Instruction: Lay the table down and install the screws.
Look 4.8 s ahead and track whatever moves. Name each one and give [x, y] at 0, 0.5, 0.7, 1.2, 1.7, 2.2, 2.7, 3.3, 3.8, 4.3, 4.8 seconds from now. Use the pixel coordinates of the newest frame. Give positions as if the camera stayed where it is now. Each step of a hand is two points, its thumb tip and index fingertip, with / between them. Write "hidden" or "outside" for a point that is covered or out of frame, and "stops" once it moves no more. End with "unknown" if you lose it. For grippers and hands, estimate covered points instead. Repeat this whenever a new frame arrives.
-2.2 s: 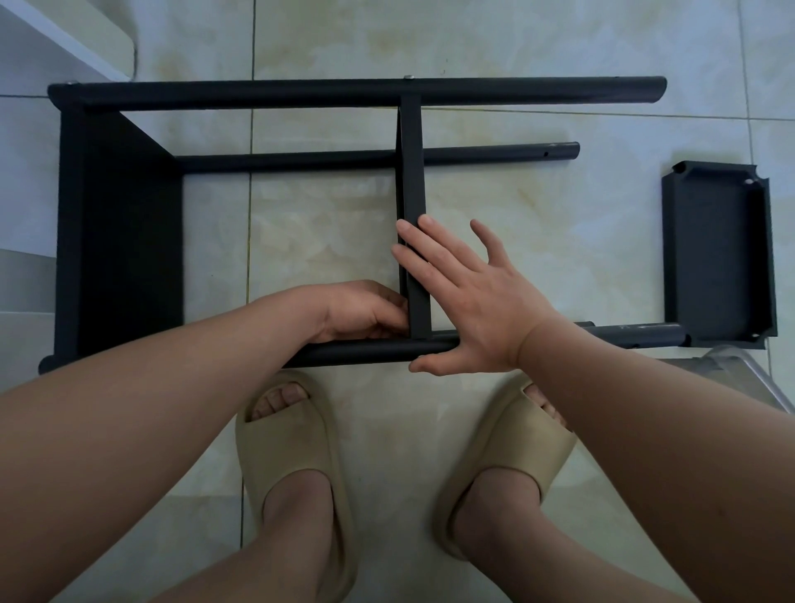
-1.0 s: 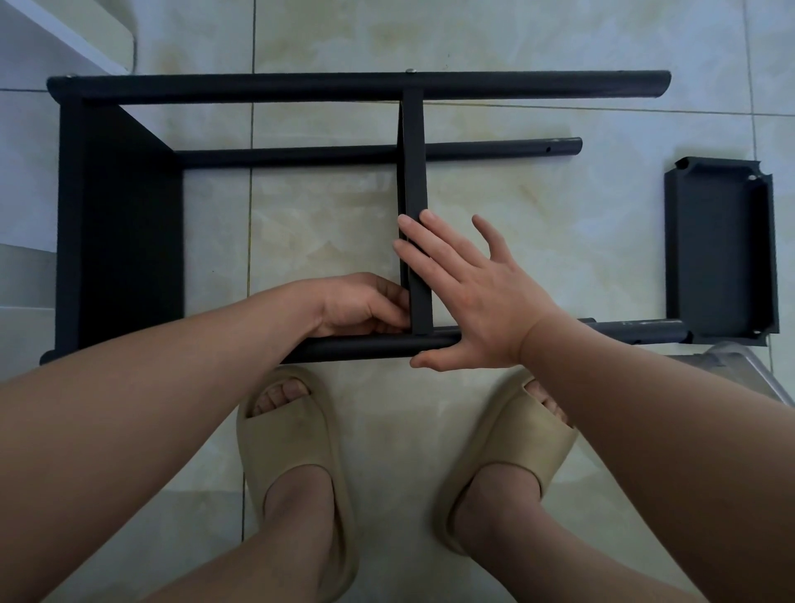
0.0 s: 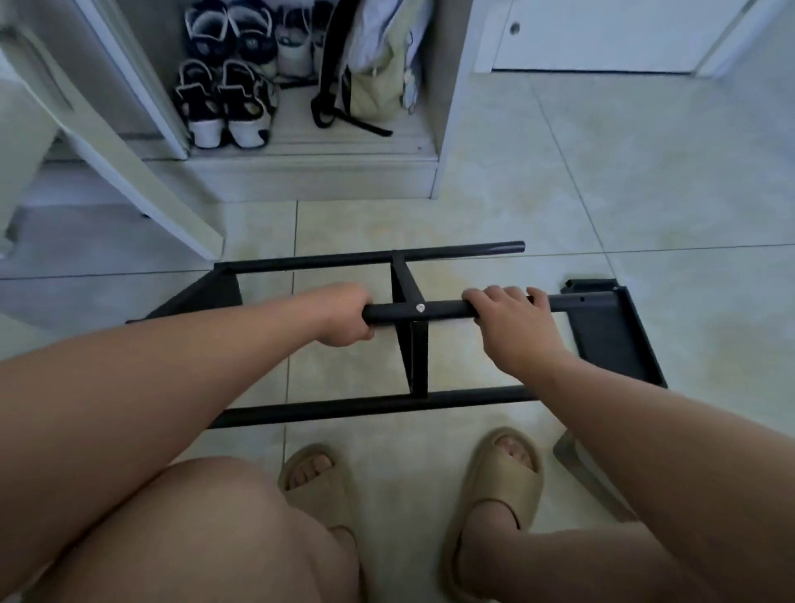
black metal table frame: [410, 331] [426, 332] [423, 314] [425, 306] [425, 306] [425, 306] [425, 306] [425, 306] [425, 306] [425, 303] [426, 299]
silver screw: hidden hidden hidden hidden hidden hidden hidden hidden [549, 359] [454, 340] [439, 340]
left hand: [372, 332]/[366, 328] [375, 287]/[374, 286] [375, 259]/[375, 258] [447, 263]/[434, 225] [643, 398]/[659, 347] [582, 467]/[591, 447] [574, 457]/[573, 453] [597, 417]/[593, 420] [443, 303]/[451, 313] [426, 302]/[406, 319] [433, 305]/[415, 333]
right hand: [492, 320]/[467, 297] [508, 289]/[482, 265] [492, 261]/[477, 244] [532, 316]/[533, 266] [701, 448]/[704, 394] [640, 460]/[629, 435] [629, 460]/[619, 453] [682, 421]/[683, 424] [564, 368]/[567, 370] [470, 343]/[465, 345] [448, 348]/[448, 352]

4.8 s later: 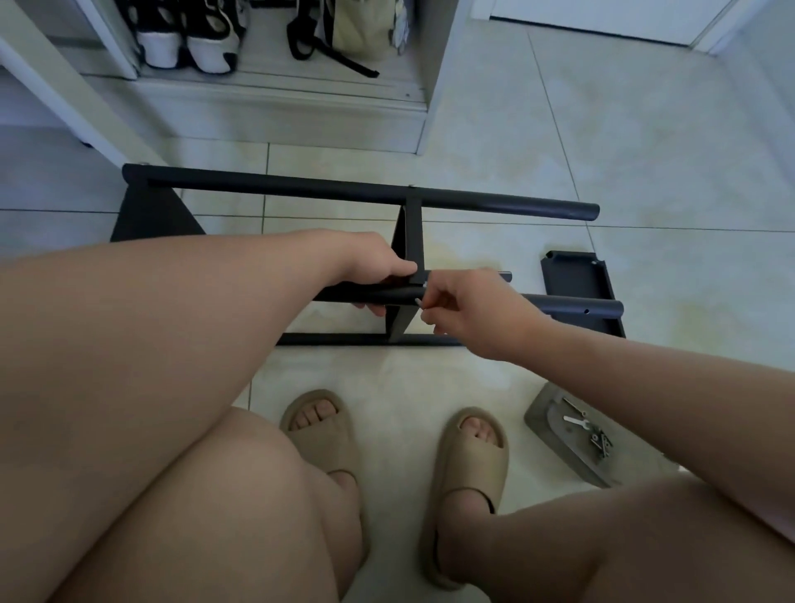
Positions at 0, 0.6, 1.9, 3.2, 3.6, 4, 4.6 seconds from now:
black metal table frame: [407, 259] [409, 255] [407, 257] [406, 256] [433, 290] stops
left hand: [415, 265]/[394, 294] [414, 259]/[395, 291] [415, 259]/[398, 283] [403, 264]/[392, 262] [595, 317]/[588, 324] [575, 408]/[585, 399] [552, 431]/[547, 417]
right hand: [430, 311]/[429, 315] [428, 301]/[427, 308] [427, 301]/[429, 303] [440, 308]/[456, 306] [583, 404]/[584, 341] [617, 440]/[607, 400] [593, 429]/[585, 414]

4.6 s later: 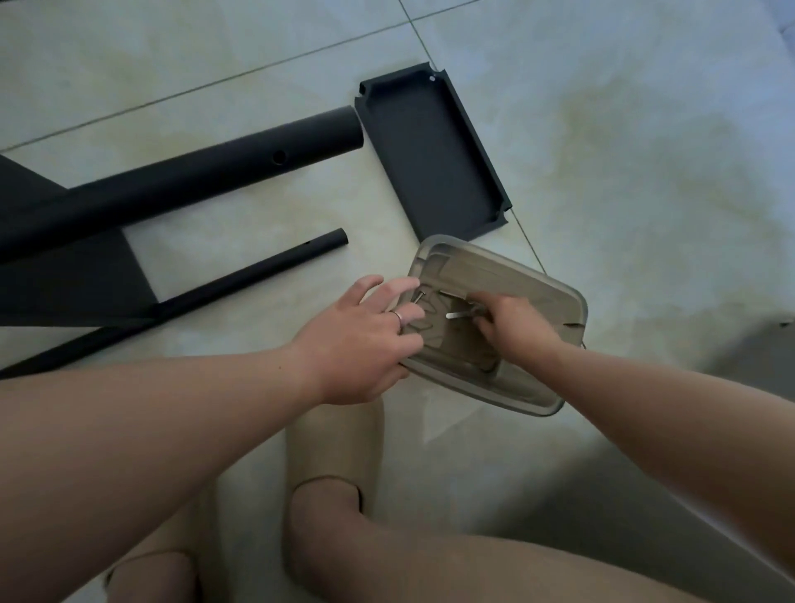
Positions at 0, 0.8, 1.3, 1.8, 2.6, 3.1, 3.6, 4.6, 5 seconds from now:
black metal table frame: [56, 249] [56, 249] [56, 249] [56, 249] [56, 249] [56, 249] outside [112, 393] [103, 420]
left hand: [401, 367]/[391, 349] [402, 367]/[393, 349] [405, 365]/[395, 347] [383, 371]/[399, 329] unknown
right hand: [478, 318]/[468, 300] [495, 310]/[487, 304] [497, 306]/[488, 304] [475, 298]/[466, 300] unknown

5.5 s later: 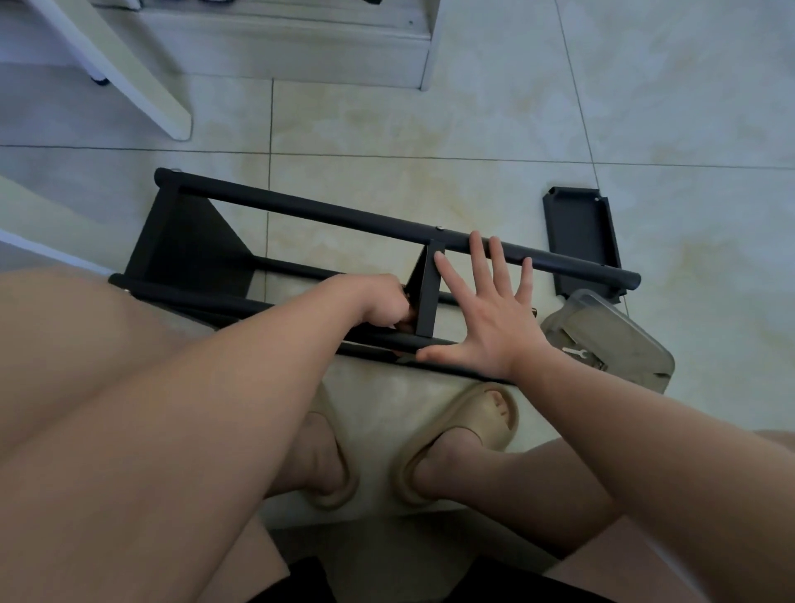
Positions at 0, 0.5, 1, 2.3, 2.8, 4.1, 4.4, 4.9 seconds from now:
left hand: [402, 314]/[402, 326] [403, 323]/[412, 329] [403, 327]/[406, 330] [416, 332]/[417, 340] [416, 333]/[417, 344] [415, 334]/[416, 347] [410, 333]/[420, 347] [409, 335]/[422, 348]

